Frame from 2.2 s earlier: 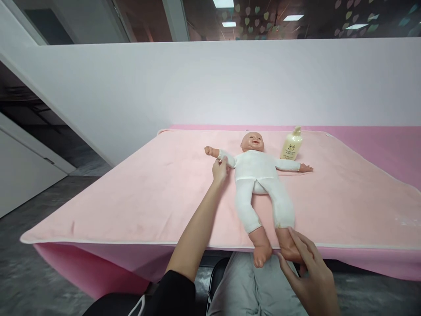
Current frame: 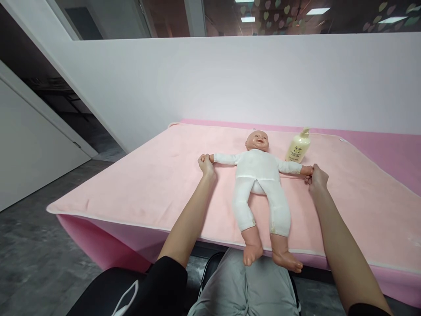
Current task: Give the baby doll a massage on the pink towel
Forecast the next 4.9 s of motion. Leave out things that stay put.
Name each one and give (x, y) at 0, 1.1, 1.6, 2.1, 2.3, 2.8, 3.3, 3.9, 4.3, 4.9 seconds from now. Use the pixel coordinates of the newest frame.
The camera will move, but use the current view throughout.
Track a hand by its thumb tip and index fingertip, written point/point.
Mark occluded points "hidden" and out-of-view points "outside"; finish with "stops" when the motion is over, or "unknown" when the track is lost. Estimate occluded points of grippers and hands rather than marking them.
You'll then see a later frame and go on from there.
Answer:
left hand: (208, 155)/(206, 156) (201, 155)/(206, 155) (205, 155)/(201, 153) (209, 159)/(196, 153) (208, 159)/(196, 151) (246, 166)/(249, 159) (246, 166)/(250, 164) stops
right hand: (313, 166)/(311, 169) (311, 164)/(309, 168) (316, 160)/(306, 163) (285, 165)/(288, 159) (285, 164)/(284, 160) (278, 166)/(276, 160) (275, 169)/(278, 160) stops

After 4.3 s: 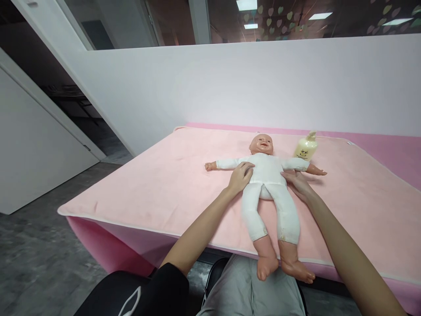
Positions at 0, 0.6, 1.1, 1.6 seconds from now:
left hand: (251, 169)/(256, 168) (251, 169)/(256, 168) (251, 170)/(256, 168) (270, 182)/(269, 171)

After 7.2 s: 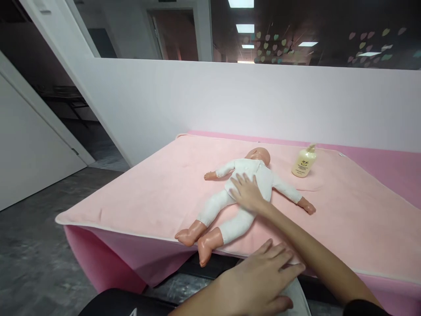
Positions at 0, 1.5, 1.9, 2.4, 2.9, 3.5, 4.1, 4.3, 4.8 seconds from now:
baby doll in white bodysuit: (249, 185) (266, 183) stops
right hand: (233, 184)/(233, 173) (269, 181)/(265, 175) (276, 195)/(268, 187) (275, 195)/(270, 188) (270, 184)/(268, 184) (270, 180)/(268, 177) (269, 175)/(267, 171) (267, 171)/(267, 168) (279, 178)/(274, 175)

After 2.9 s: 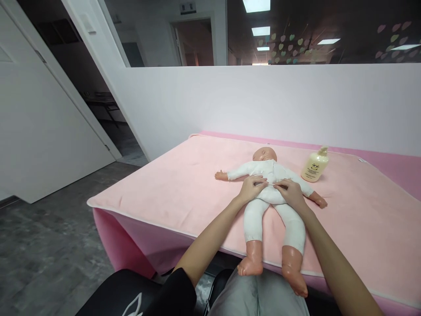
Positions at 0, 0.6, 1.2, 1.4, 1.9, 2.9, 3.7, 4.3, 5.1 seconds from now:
left hand: (267, 183)/(269, 182) (268, 181)/(267, 181) (264, 174)/(265, 173) (264, 174)/(265, 173) (260, 174)/(264, 172) stops
right hand: (274, 186)/(272, 186) (274, 182)/(273, 179) (274, 177)/(272, 173) (272, 172)/(272, 170) (284, 180)/(279, 178) stops

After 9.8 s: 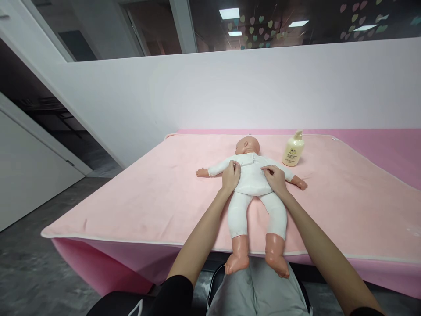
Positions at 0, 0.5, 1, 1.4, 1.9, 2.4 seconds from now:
right hand: (266, 170)/(261, 170) (266, 170)/(261, 170) (266, 171)/(260, 170) (268, 170)/(262, 168) (270, 172)/(272, 169) (266, 165)/(260, 169)

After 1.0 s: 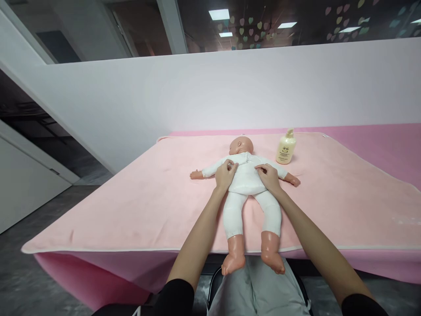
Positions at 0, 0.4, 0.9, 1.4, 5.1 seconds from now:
left hand: (236, 164)/(234, 167) (234, 163)/(233, 166) (230, 162)/(231, 166) (227, 163)/(229, 164) unknown
right hand: (259, 170)/(254, 169) (261, 169)/(256, 168) (264, 171)/(266, 167) (259, 164)/(253, 169) unknown

